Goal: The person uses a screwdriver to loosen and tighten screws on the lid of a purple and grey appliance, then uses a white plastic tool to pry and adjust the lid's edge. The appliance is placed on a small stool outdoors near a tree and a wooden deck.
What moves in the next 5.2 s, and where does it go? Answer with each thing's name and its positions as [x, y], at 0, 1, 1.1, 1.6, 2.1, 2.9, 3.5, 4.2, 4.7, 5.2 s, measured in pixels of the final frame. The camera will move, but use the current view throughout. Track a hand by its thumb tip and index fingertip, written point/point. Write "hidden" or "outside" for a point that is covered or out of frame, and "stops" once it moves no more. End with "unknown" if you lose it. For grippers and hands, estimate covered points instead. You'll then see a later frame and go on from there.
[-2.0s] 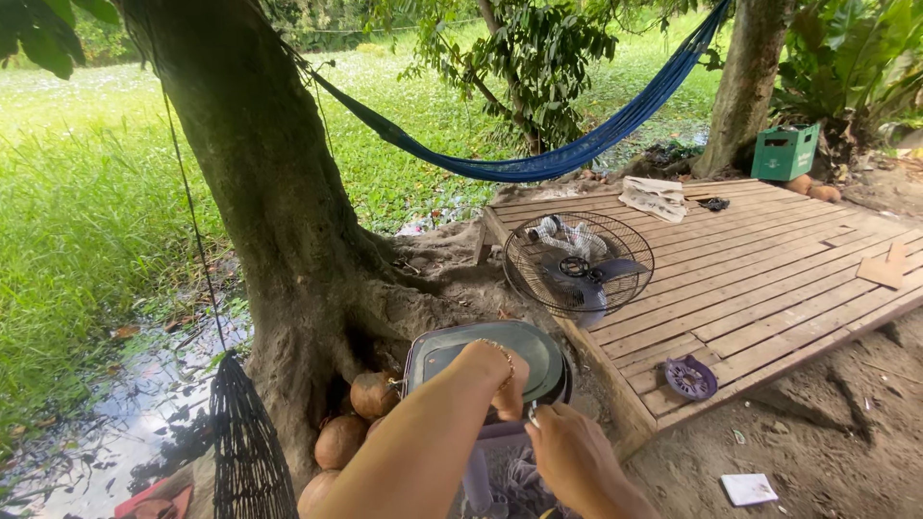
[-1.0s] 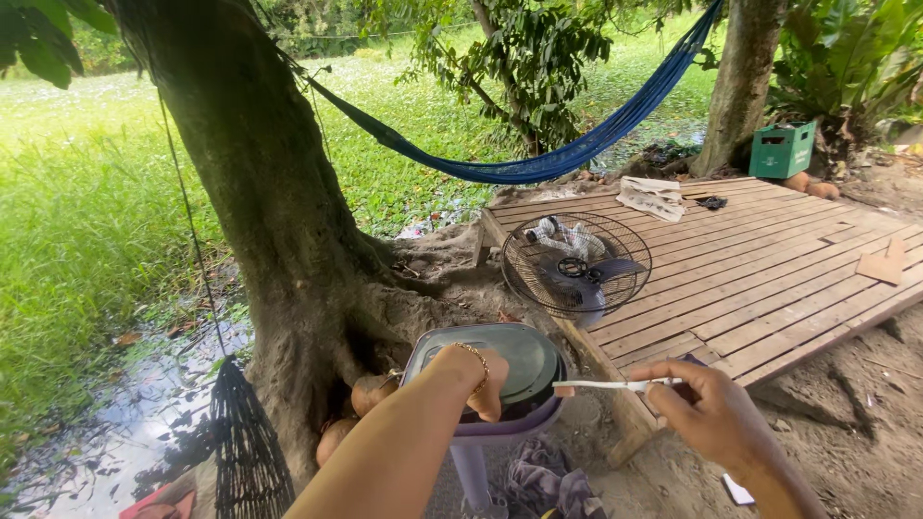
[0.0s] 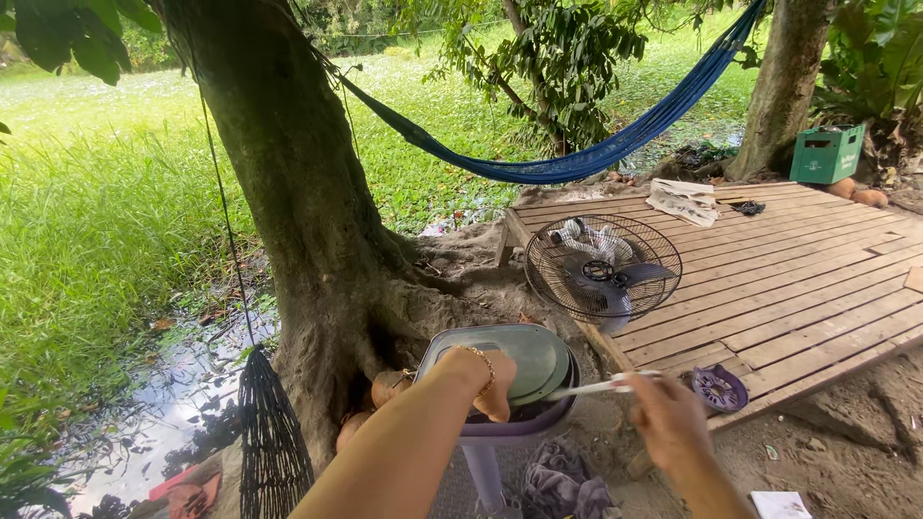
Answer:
white toothbrush: [598, 386] [513, 493] [514, 494] [511, 483] [504, 478] [505, 473] [517, 481] [545, 458] [533, 448] [533, 458]
left hand: [493, 420]/[484, 400] [489, 425]/[482, 406] [490, 426]/[484, 407] [489, 421]/[477, 401] [480, 412]/[467, 393] [486, 400]/[478, 381] [515, 408]/[497, 385] [531, 394]/[512, 390] [522, 390]/[501, 386] [520, 394]/[498, 385]
right hand: [632, 374]/[625, 376] [545, 411]/[523, 435] [547, 413]/[528, 440] [543, 402]/[528, 430] [529, 403]/[520, 423] [520, 402]/[518, 417] [533, 407]/[530, 422] [558, 394]/[558, 403] [546, 386]/[554, 397] [547, 394]/[546, 409]

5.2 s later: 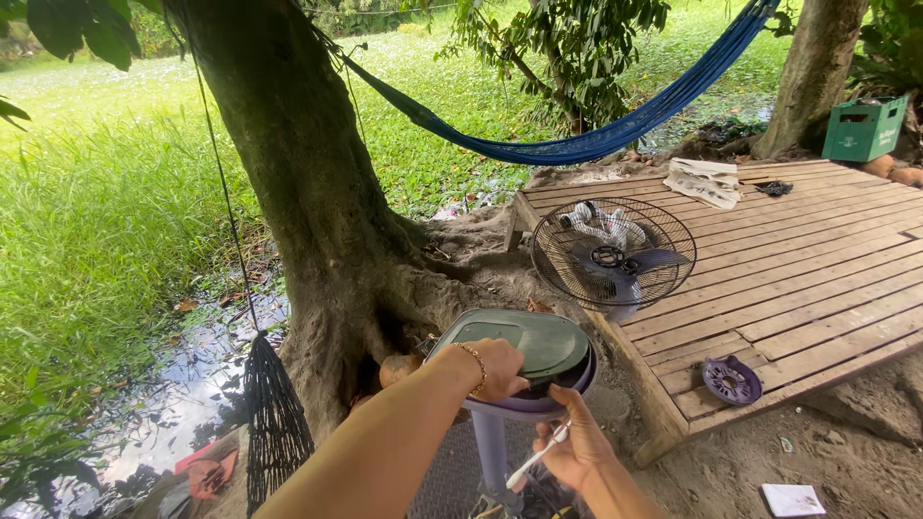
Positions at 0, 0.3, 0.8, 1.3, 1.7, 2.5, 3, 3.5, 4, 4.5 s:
purple fan stand with grey base cover: [513, 356] [514, 357] [518, 358] [519, 358] [515, 356] [504, 357] [498, 358] stops
white toothbrush: [539, 454] [536, 462] [532, 469] [526, 469] [528, 462] [519, 470] [517, 465] [496, 472] [501, 478] [486, 482]
left hand: [525, 388]/[502, 377] [526, 390]/[508, 378] [530, 394]/[513, 380] [530, 395]/[514, 380] [528, 391]/[511, 377] [487, 398]/[480, 378] [482, 397]/[477, 376] [479, 400]/[472, 379] [475, 400]/[473, 373] [483, 406]/[474, 373]
right hand: [555, 387]/[554, 402] [558, 387]/[542, 408] [567, 387]/[530, 409] [567, 390]/[525, 409] [565, 383]/[537, 407] [534, 391]/[526, 413] [528, 391]/[521, 411] [514, 388]/[504, 413] [509, 391]/[496, 418] [496, 402]/[490, 416]

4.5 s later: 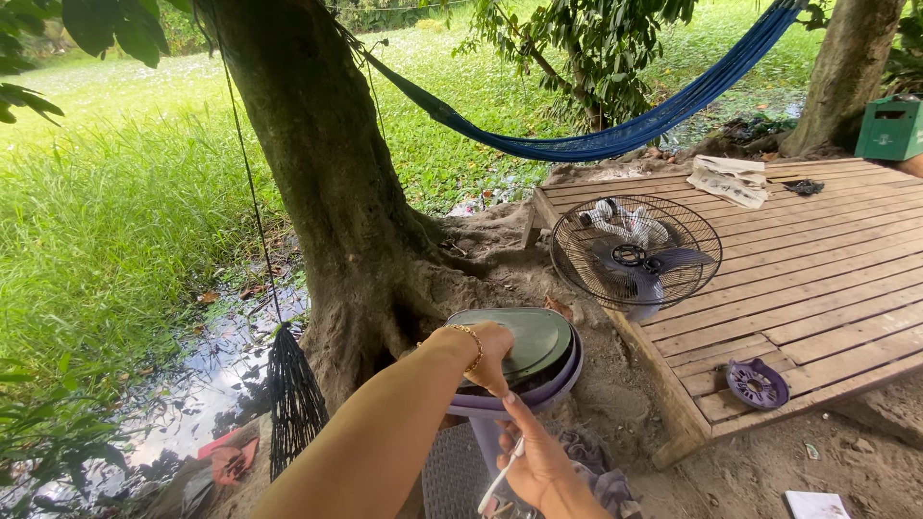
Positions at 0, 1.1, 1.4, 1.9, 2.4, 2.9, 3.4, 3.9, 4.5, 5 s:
white toothbrush: [502, 476] [502, 472] [504, 470] [510, 470] [517, 464] [516, 459] [514, 467] [512, 466] [502, 473] [505, 474]
left hand: [500, 401]/[491, 368] [496, 403]/[490, 362] [496, 403]/[490, 362] [487, 398]/[483, 372] [480, 397]/[488, 362] [480, 398]/[487, 367] [473, 397]/[483, 362] [475, 398]/[485, 362] stops
right hand: [513, 397]/[506, 411] [508, 397]/[508, 407] [508, 395]/[514, 403] [504, 400]/[507, 408] [526, 388]/[520, 402] [523, 389]/[522, 400] [515, 384]/[513, 405] [516, 387]/[515, 402] [516, 390]/[507, 412] [524, 389]/[507, 415]

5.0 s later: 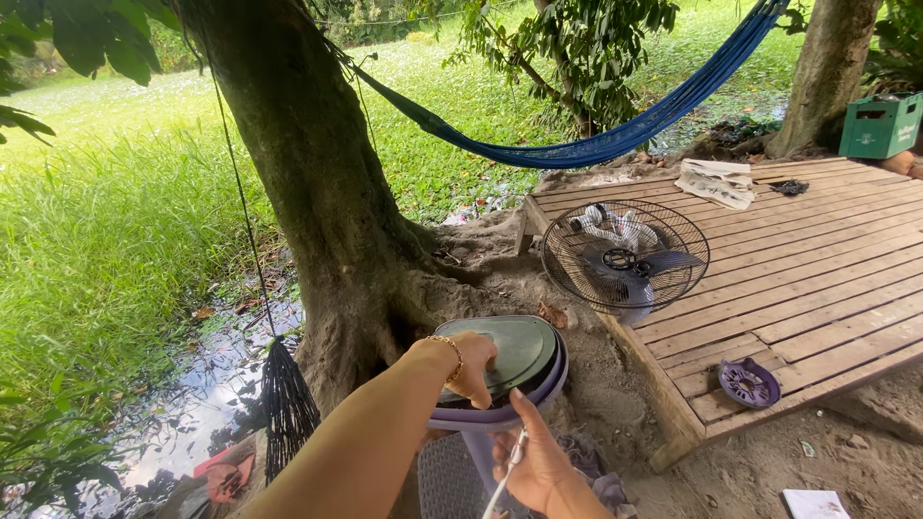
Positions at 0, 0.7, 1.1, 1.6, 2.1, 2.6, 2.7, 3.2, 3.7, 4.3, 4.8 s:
purple fan stand with grey base cover: [496, 365] [504, 363] [502, 362] [507, 363] [503, 365] [504, 366] [504, 365] [497, 372] [516, 366] [537, 382] [547, 381]
white toothbrush: [503, 480] [506, 479] [510, 477] [509, 481] [514, 479] [565, 466] [564, 465] [555, 466] [577, 477] outside outside
left hand: [476, 409]/[484, 370] [479, 405]/[492, 367] [481, 407]/[490, 368] [484, 409]/[494, 369] [482, 412]/[491, 374] [494, 422]/[499, 391] [497, 424]/[498, 400] [488, 433]/[478, 415] [525, 453]/[519, 368] [589, 461]/[545, 387] [583, 420]/[553, 390]
right hand: [520, 393]/[503, 421] [524, 395]/[511, 420] [524, 392]/[516, 421] [527, 394]/[518, 418] [527, 400]/[521, 417] [560, 372]/[559, 405] [555, 371]/[561, 401] [562, 371]/[552, 403] [578, 394]/[573, 412] [594, 513]/outside outside

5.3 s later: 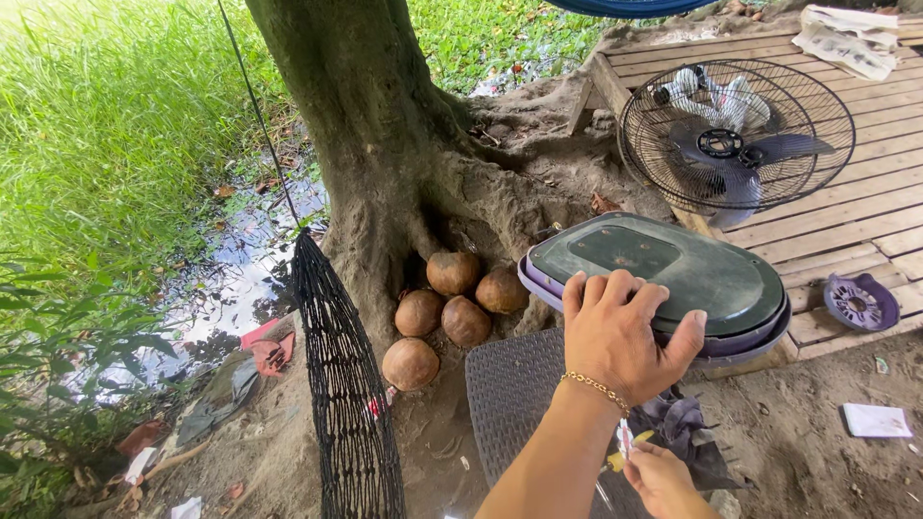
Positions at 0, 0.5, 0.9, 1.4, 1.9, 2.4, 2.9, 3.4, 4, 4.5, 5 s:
purple fan stand with grey base cover: [656, 283] [661, 292] [663, 282] [651, 259] [644, 255] [692, 272] [679, 289] [667, 298] [675, 311] [668, 321] [662, 321]
white toothbrush: [625, 437] [615, 430] [608, 425] hidden hidden hidden hidden hidden hidden hidden hidden
yellow and black screwdriver: [619, 458] [619, 458] [619, 458] [619, 458] [619, 458] [619, 458] [609, 471] [768, 406] [640, 279] [707, 280] [708, 266]
left hand: [699, 323]/[662, 300] [705, 383]/[658, 308] [669, 334]/[639, 284] [666, 295]/[630, 254] [672, 298]/[641, 255] [689, 319]/[663, 271] [672, 310]/[629, 288] [599, 316]/[594, 304] [614, 248]/[609, 252] [567, 251]/[607, 246] [563, 247]/[600, 239]
right hand: [616, 429]/[618, 425] [633, 444]/[637, 436] [624, 417]/[621, 405] [598, 396]/[583, 386] [582, 392]/[581, 396] [599, 388]/[592, 389] [606, 469]/[587, 443] [778, 401]/[761, 410] [626, 269]/[614, 298] [682, 212]/[651, 244] [687, 187]/[650, 224]

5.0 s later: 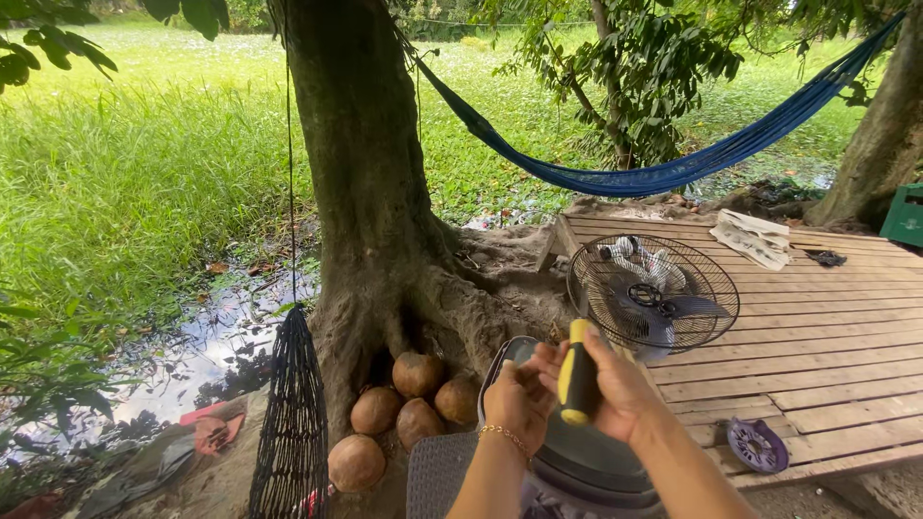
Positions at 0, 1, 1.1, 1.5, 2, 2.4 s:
yellow and black screwdriver: [578, 372] [551, 375] [553, 377] [563, 376] [548, 387] [537, 375]
left hand: [507, 358]/[535, 357] [530, 376]/[509, 348] [527, 378]/[508, 350] [479, 358]/[490, 345] [518, 402]/[485, 412] [519, 417]/[497, 387]
right hand: [590, 327]/[565, 349] [534, 397]/[534, 388] [534, 397]/[535, 393] [540, 393]/[546, 393] [530, 410]/[540, 411] [516, 399]/[527, 403]

